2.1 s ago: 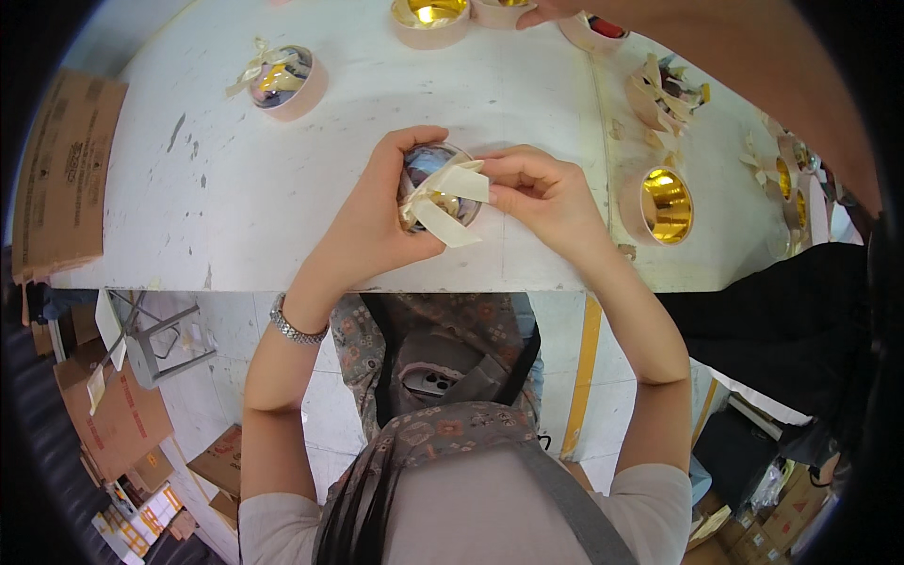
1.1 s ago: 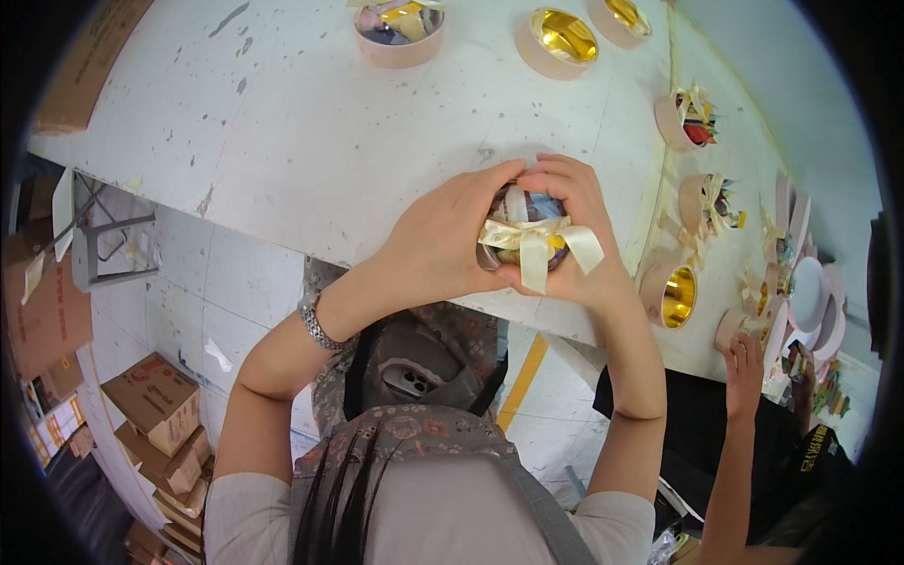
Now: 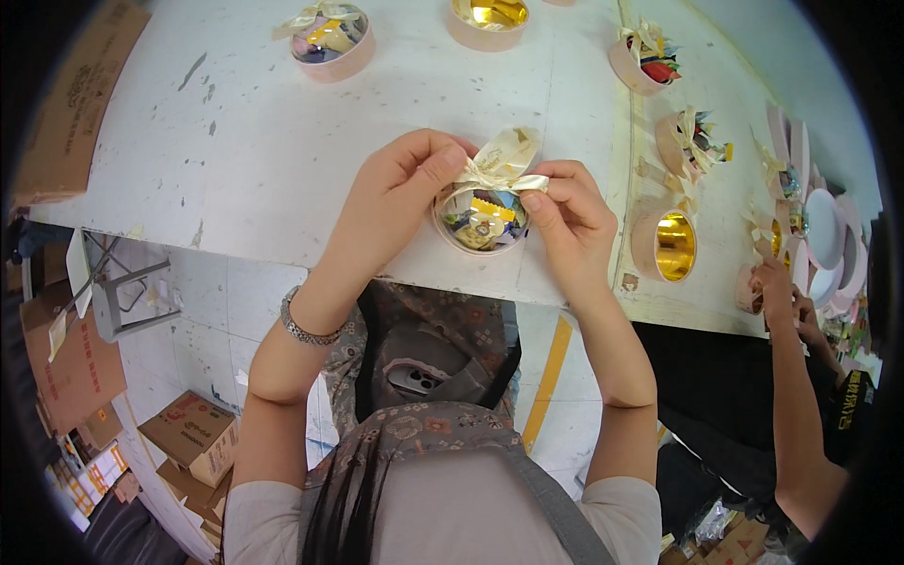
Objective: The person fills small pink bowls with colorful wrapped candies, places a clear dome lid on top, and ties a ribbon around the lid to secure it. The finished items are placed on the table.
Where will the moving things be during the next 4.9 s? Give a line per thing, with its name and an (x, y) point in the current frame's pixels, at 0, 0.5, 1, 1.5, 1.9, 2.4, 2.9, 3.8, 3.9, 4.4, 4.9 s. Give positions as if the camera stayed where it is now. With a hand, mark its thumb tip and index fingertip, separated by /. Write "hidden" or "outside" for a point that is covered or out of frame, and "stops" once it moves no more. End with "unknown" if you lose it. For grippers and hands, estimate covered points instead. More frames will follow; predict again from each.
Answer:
pink candy bowl with dome lid and ribbon bow: (482, 210) (490, 214) (483, 216) (366, 58) stops
pink candy bowl with ribbon: (686, 144) (686, 144) (686, 144) (656, 126) (455, 181) (403, 183) (413, 195) (487, 225) (489, 226) (478, 221) (487, 216)
clear dome lid: hidden hidden hidden hidden hidden (781, 185) (816, 139) (489, 213) (490, 215) (484, 210) (490, 205)
left hand: (456, 156)/(462, 160) (444, 204)/(445, 185) (493, 247)/(481, 156) (455, 147)/(399, 42) (484, 232)/(434, 97) (436, 221)/(370, 114) (440, 241)/(368, 124) (464, 251)/(470, 188) (453, 256)/(451, 213) (412, 230)/(407, 211) (433, 229)/(424, 205)
right hand: (518, 200)/(523, 191) (517, 194)/(522, 167) (495, 227)/(499, 176) (630, 153)/(670, 105) (658, 176)/(696, 130) (785, 165)/(800, 192) (834, 124)/(823, 119) (481, 266)/(498, 172) (476, 269)/(494, 173) (464, 253)/(499, 160) (477, 234)/(505, 150)

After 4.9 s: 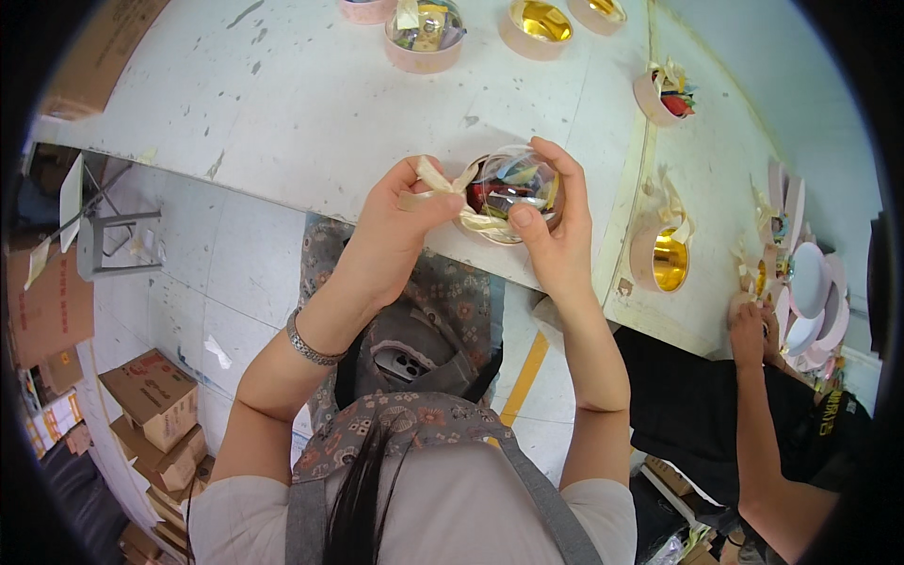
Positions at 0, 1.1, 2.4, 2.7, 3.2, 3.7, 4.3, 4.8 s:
pink candy bowl with ribbon: (511, 195) (500, 185) (508, 177) (508, 176) (500, 177) (503, 188) (496, 187) (491, 178)
clear dome lid: (516, 186) (504, 182) (509, 172) (510, 171) (502, 176) (506, 182) (496, 186) (492, 171)
left hand: (460, 198)/(453, 176) (456, 192)/(444, 154) (459, 160)/(429, 129) (461, 158)/(440, 120) (457, 163)/(451, 117) (503, 203)/(535, 124) (475, 228)/(509, 152) (485, 221)/(508, 124)
right hand: (502, 208)/(535, 142) (482, 213)/(498, 147) (478, 204)/(516, 135) (478, 198)/(517, 131) (475, 201)/(503, 138) (512, 236)/(517, 149) (505, 227)/(533, 173) (493, 221)/(519, 141)

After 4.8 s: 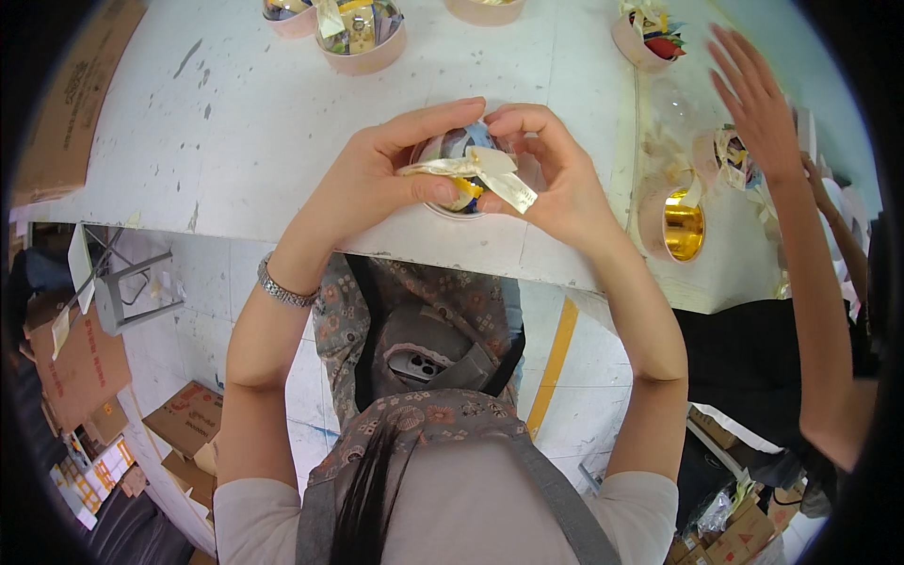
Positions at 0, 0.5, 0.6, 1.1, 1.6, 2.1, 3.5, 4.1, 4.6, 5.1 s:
pink candy bowl with ribbon: (463, 172) (461, 177) (459, 169) (343, 33) (329, 47) stops
pink ribboned bowl with red candy: (647, 40) (647, 40) (650, 37) (662, 28) (524, 167) (510, 174) (492, 194) (477, 218) (470, 216) (459, 189)
pink candy bowl with ribbon: (726, 155) (726, 155) (726, 155) (726, 155) (726, 155) (728, 136) (672, 84) stops
clear dome lid: (463, 164) (463, 169) (462, 163) (341, 29) (322, 31) stops
clear dome lid: (674, 113) (674, 113) (674, 113) (674, 113) (674, 113) (674, 113) (495, 190) (486, 219) (478, 212) (462, 184)
left hand: (462, 225)/(473, 107) (465, 238)/(468, 112) (466, 229)/(470, 108) (371, 46)/outside (497, 193)/(484, 110) (487, 203)/(469, 122) (440, 190)/(439, 141) (436, 180)/(420, 138) (430, 200)/(426, 150) (479, 229)/(457, 115)
right hand: (476, 218)/(488, 124) (470, 234)/(474, 120) (463, 229)/(471, 123) (618, 33)/(696, 31) (659, 160)/(728, 128) (711, 140)/(736, 138) (474, 234)/(507, 141) (464, 246)/(461, 179) (462, 245)/(447, 179) (440, 246)/(468, 89)

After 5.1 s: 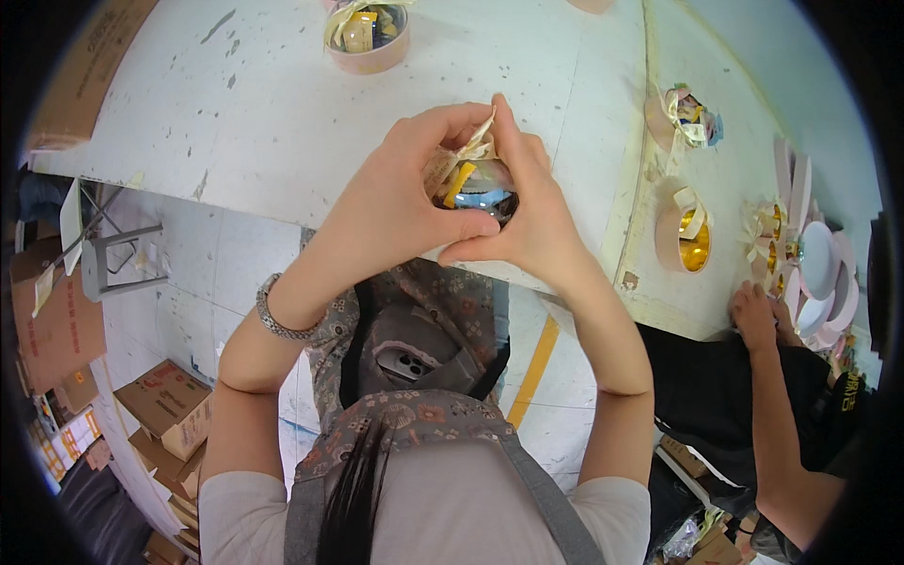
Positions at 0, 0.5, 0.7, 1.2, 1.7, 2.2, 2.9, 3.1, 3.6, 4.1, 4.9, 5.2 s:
pink ribboned bowl with red candy: (476, 188) (472, 188) (475, 185) (480, 183) (467, 181) (464, 186) (399, 27) stops
pink candy bowl with ribbon: (681, 117) (681, 117) (681, 117) (681, 117) (681, 117) (681, 117) (565, 121) (570, 133) (544, 128) (565, 126) (477, 139) (465, 146)
clear dome lid: (476, 185) (473, 184) (475, 183) (479, 181) (467, 172) (466, 178) (398, 17) stops
clear dome lid: hidden hidden hidden hidden hidden hidden hidden hidden hidden hidden (822, 255) (732, 223)
left hand: (489, 228)/(481, 118) (473, 237)/(470, 131) (463, 231)/(468, 130) (451, 209)/(463, 144) (457, 181)/(478, 130) (472, 218)/(480, 109) (545, 182)/(538, 53) (529, 166)/(539, 63) (490, 146)/(499, 90) (516, 154)/(526, 113) (454, 156)/(471, 122) (453, 166)/(466, 132)
right hand: (446, 243)/(495, 96) (473, 245)/(470, 124) (488, 241)/(477, 127) (489, 225)/(496, 143) (492, 186)/(494, 148) (524, 154)/(535, 115) (514, 144)/(562, 69) (576, 202)/(621, 111) (696, 238)/(712, 226) (685, 230)/(696, 221) (718, 247)/(729, 235) (719, 216)/(741, 210)

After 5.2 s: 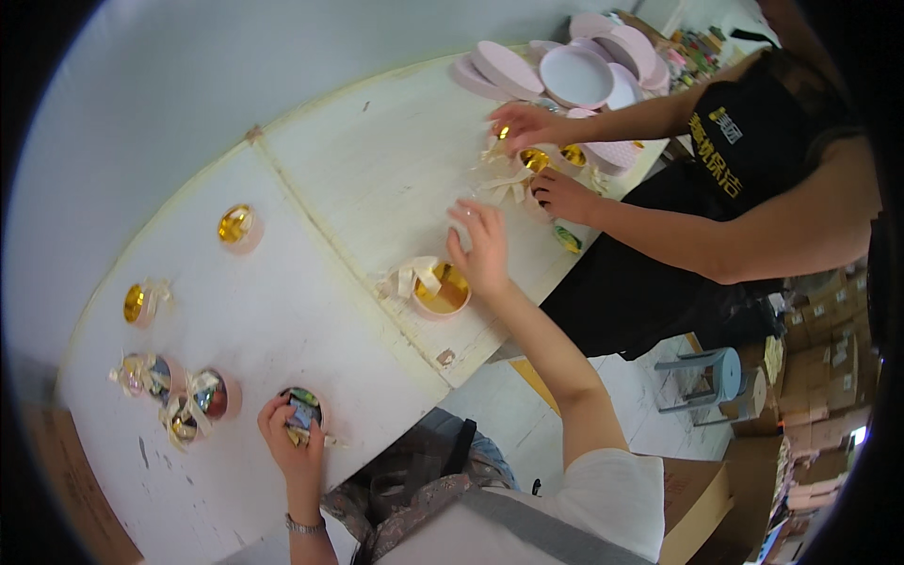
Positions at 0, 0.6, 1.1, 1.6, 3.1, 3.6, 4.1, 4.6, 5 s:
clear dome lid: (468, 215) (396, 212) (298, 410) (296, 421) (296, 408) stops
left hand: (310, 423)/(292, 409) (325, 435)/(250, 410) (318, 424)/(284, 400) (304, 431)/(302, 428) (311, 434)/(311, 426) (316, 437)/(320, 434) (318, 430)/(321, 428) (317, 435)/(319, 435) (308, 443)/(309, 437)
right hand: (453, 230)/(455, 209) (380, 256)/(375, 211) (311, 424)/(274, 394) (310, 429)/(276, 402) (301, 420)/(272, 392) (298, 422)/(274, 397) stops

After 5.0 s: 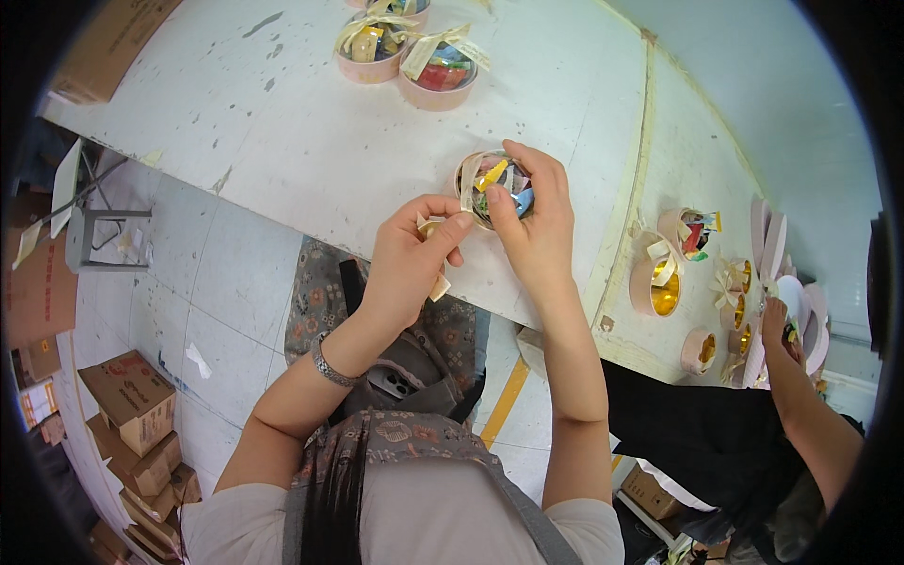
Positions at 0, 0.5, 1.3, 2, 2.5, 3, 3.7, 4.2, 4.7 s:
pink candy bowl with ribbon: (494, 188) (487, 193) (482, 176) (476, 176) (477, 179) (473, 181) (483, 191) (481, 202) (490, 201)
clear dome lid: (499, 184) (491, 188) (482, 172) (477, 173) (478, 175) (473, 177) (481, 187) (480, 199) (488, 198)
left hand: (467, 218)/(464, 214) (455, 209)/(436, 189) (485, 205)/(474, 142) (464, 194)/(466, 137) (466, 192)/(470, 141) (453, 235)/(482, 143) (461, 231)/(484, 142) (459, 238)/(477, 153) (452, 234)/(485, 176)
right hand: (485, 191)/(509, 147) (478, 199)/(501, 153) (459, 224)/(483, 144) (490, 208)/(504, 159) (494, 208)/(507, 172) (468, 229)/(499, 143) (474, 237)/(493, 152) (477, 247)/(502, 161) (476, 245)/(510, 191)

